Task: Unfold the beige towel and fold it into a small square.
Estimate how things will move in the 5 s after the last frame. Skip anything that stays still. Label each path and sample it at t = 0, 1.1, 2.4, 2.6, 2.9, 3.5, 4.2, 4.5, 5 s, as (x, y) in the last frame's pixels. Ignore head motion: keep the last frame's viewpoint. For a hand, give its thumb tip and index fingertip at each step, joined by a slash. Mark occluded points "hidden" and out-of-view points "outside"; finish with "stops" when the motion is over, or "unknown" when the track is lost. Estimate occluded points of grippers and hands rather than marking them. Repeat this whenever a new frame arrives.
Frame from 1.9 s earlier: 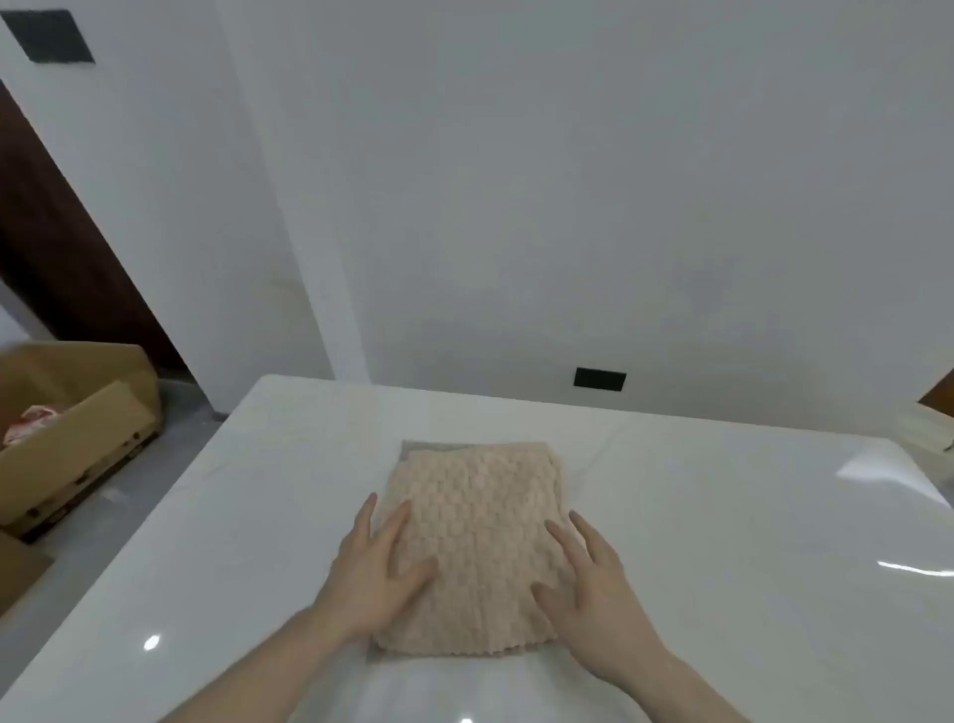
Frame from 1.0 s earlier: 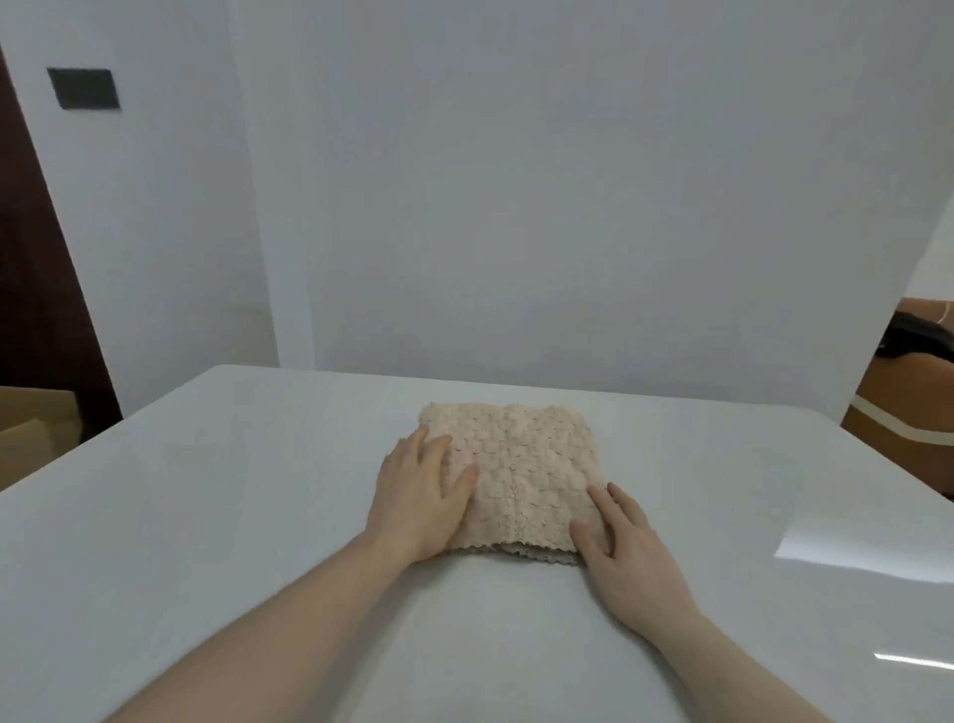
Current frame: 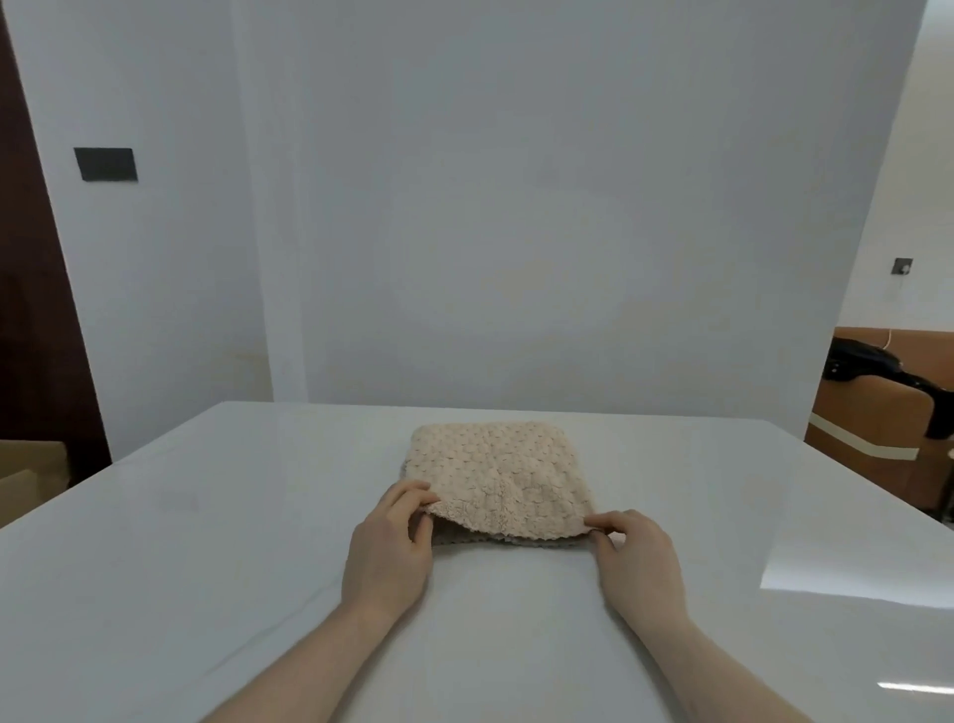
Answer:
beige towel: (498, 480) (521, 513) (491, 607) (492, 614) (491, 642) (488, 645) (477, 633) (497, 639) (520, 639)
left hand: (422, 518)/(439, 504) (329, 312)/(319, 349) (377, 506)/(385, 509) (362, 548)/(370, 557) (341, 655)/(345, 657) outside (428, 668)/(420, 591) (440, 683)/(420, 593) (544, 689)/(533, 597)
right hand: (597, 534)/(583, 525) (731, 338)/(714, 336) (606, 517)/(595, 519) (633, 555)/(608, 559) (646, 664)/(625, 674) outside (473, 670)/(494, 591) (540, 684)/(565, 599) (578, 674)/(610, 599)

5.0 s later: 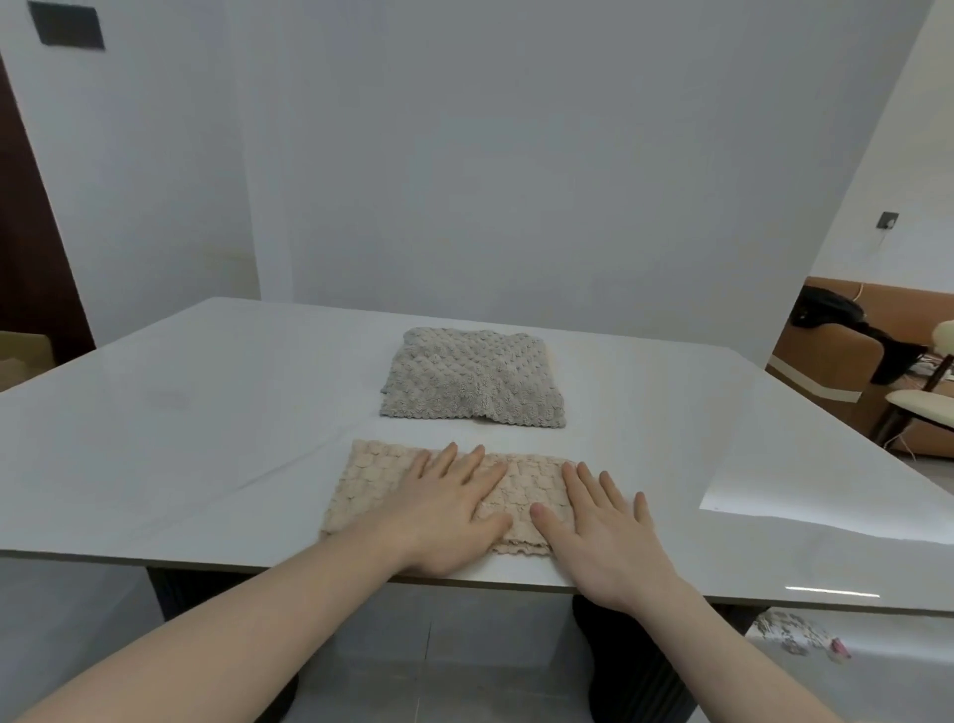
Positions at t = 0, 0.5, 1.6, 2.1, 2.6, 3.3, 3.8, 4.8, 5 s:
beige towel: (492, 496) (455, 498) (440, 486) (391, 495) (381, 487) (372, 488) (398, 491) (397, 485) (395, 476)
left hand: (511, 509)/(507, 451) (385, 482)/(372, 434) (352, 452)/(354, 421) (323, 435)/(347, 444) (347, 441)/(330, 482) (349, 451)/(333, 483) (366, 479)/(380, 434) (366, 477)/(362, 416) (367, 480)/(362, 416)
right hand: (539, 502)/(570, 458) (536, 500)/(568, 455) (500, 422)/(496, 417) (365, 444)/(381, 415) (409, 477)/(403, 453) (390, 477)/(397, 430) (420, 503)/(441, 450) (414, 491)/(449, 433) (413, 485)/(446, 427)

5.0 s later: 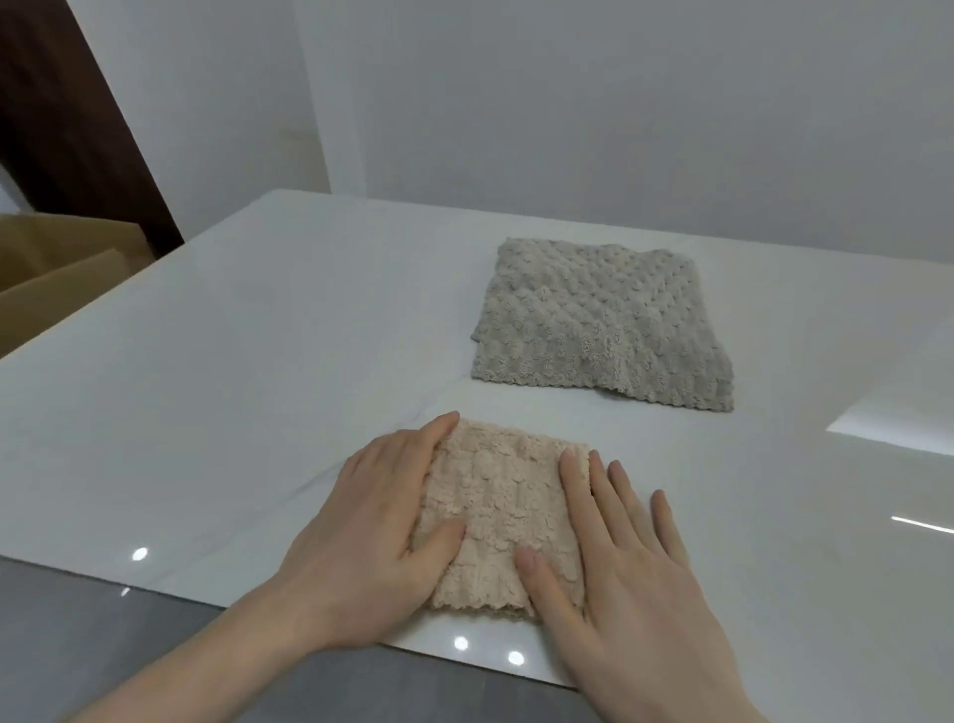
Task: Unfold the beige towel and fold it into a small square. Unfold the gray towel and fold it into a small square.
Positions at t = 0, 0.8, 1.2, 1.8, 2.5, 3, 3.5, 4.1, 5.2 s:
beige towel: (502, 516) (456, 416) (265, 303) (41, 269) outside outside (145, 148) (278, 192) (282, 199)
left hand: (462, 510)/(453, 411) (399, 291)/(359, 196) (103, 202)/(121, 191) outside outside outside (47, 109)/(83, 90) (204, 161)/(249, 169) outside
right hand: (532, 547)/(578, 440) (529, 416)/(505, 437) (297, 223)/(304, 258) outside/(7, 199) outside outside (119, 96)/(126, 111) (272, 156)/(296, 168) outside

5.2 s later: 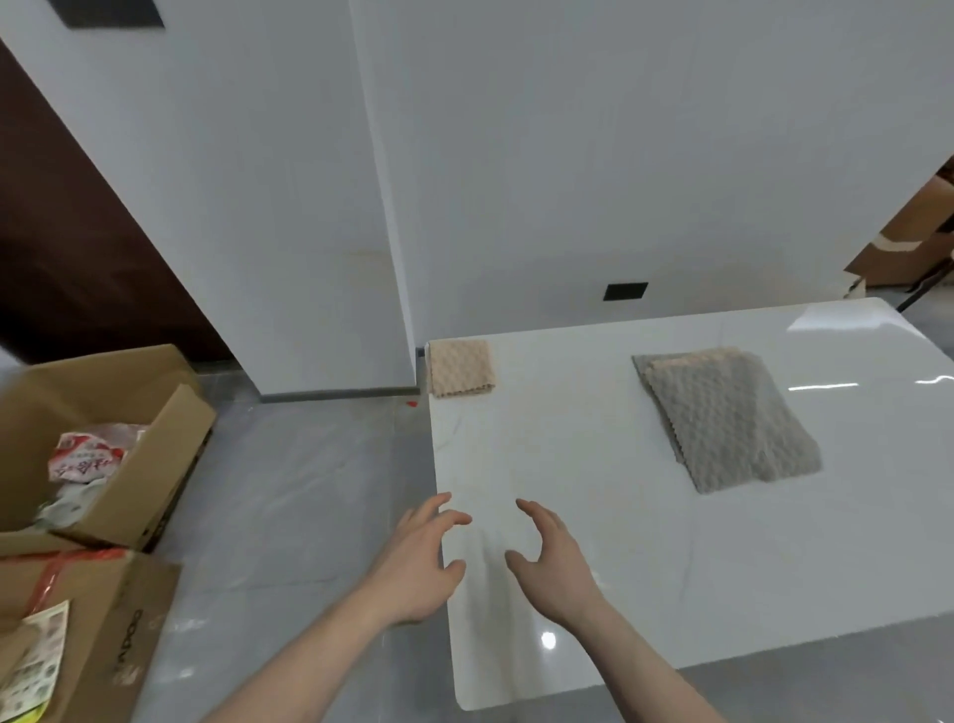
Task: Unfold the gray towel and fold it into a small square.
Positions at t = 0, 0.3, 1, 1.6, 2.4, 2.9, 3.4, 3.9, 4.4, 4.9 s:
gray towel: (727, 419) (727, 419) (727, 419) (727, 419) (727, 419) (727, 419) (724, 416) (735, 417) (812, 413) (829, 509)
left hand: (461, 553)/(471, 511) (465, 623)/(477, 572) outside/(669, 657) (742, 597)/(725, 542) (854, 533)/(821, 499) (761, 502)/(746, 479) (755, 508)/(743, 486) (755, 509)/(749, 473) (877, 461)/(896, 455) (911, 507)/(891, 515)
right hand: (516, 552)/(520, 499) (548, 634)/(556, 567) (767, 696)/(741, 612) (844, 602)/(818, 538) (904, 497)/(865, 461) (792, 482)/(785, 451) (804, 471)/(788, 458) (832, 469)/(818, 461) outside outside

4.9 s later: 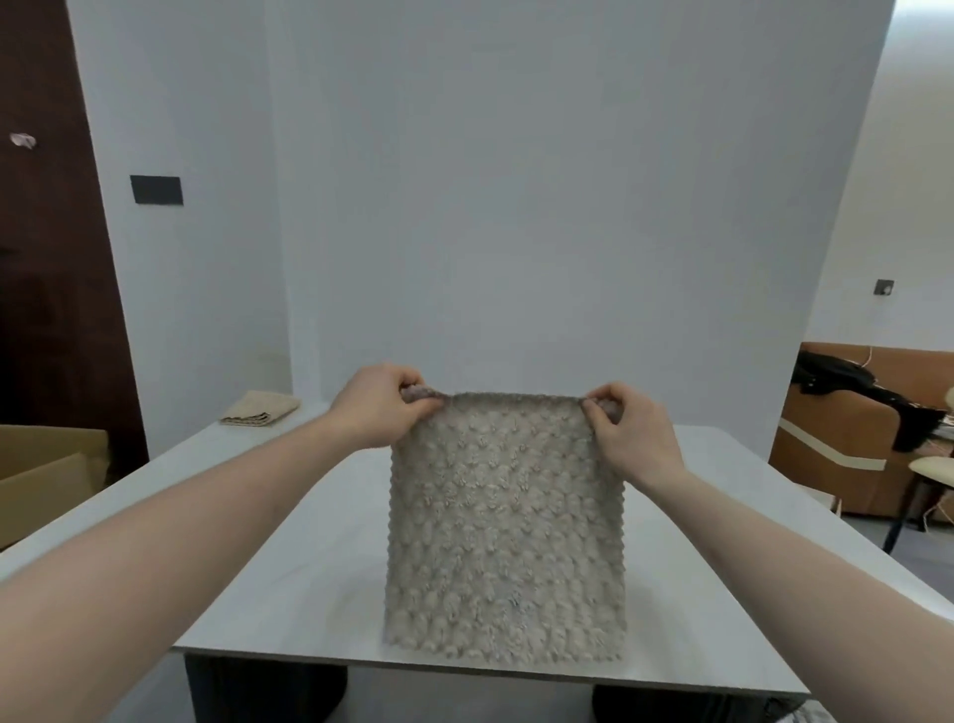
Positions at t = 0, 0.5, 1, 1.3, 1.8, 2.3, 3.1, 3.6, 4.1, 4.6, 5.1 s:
gray towel: (507, 525) (505, 571) (506, 597) (507, 601) (508, 595) (506, 565) (512, 597) (511, 604) (529, 597) (522, 598) (531, 584)
left hand: (440, 398)/(423, 407) (446, 462)/(441, 464) (444, 494)/(436, 492) (434, 501)/(430, 497) (423, 502)/(433, 491) (419, 475)/(429, 475) (411, 575)/(418, 581) (404, 636)/(407, 642) (541, 608)/(529, 554) (534, 613)/(519, 561) (504, 564)/(501, 530)
right hand: (588, 399)/(587, 405) (571, 466)/(567, 468) (561, 503)/(566, 500) (563, 510)/(566, 501) (577, 513)/(572, 509) (591, 482)/(581, 481) (644, 603)/(628, 608) (645, 669)/(633, 673) (569, 589)/(575, 547) (587, 591)/(613, 552) (577, 567)/(584, 558)

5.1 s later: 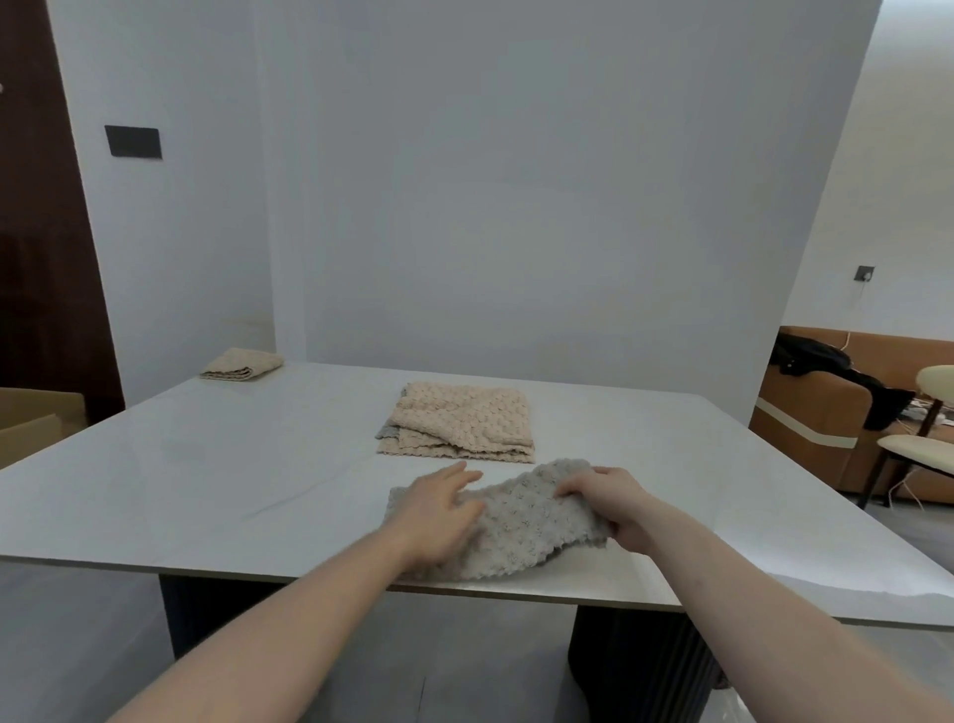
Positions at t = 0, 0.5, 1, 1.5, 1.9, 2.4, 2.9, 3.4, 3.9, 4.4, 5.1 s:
gray towel: (510, 525) (460, 522) (433, 525) (430, 532) (432, 534) (445, 524) (486, 360) (579, 342) (782, 308) (848, 289) (864, 324)
left hand: (483, 495)/(481, 467) (394, 497)/(395, 495) (390, 488)/(394, 485) (410, 514)/(433, 482) (407, 522)/(406, 476) (413, 504)/(412, 502) (459, 337)/(446, 352) (551, 313)/(541, 319) (753, 289)/(733, 291) (818, 273)/(795, 278) (856, 309)/(846, 309)
right hand: (555, 499)/(562, 493) (479, 463)/(486, 450) (456, 482)/(449, 455) (447, 521)/(461, 484) (448, 522)/(471, 481) (474, 516)/(490, 476) (519, 345)/(529, 355) (613, 336)/(618, 344) (826, 309)/(804, 309) (887, 281)/(868, 281) (885, 329)/(859, 331)

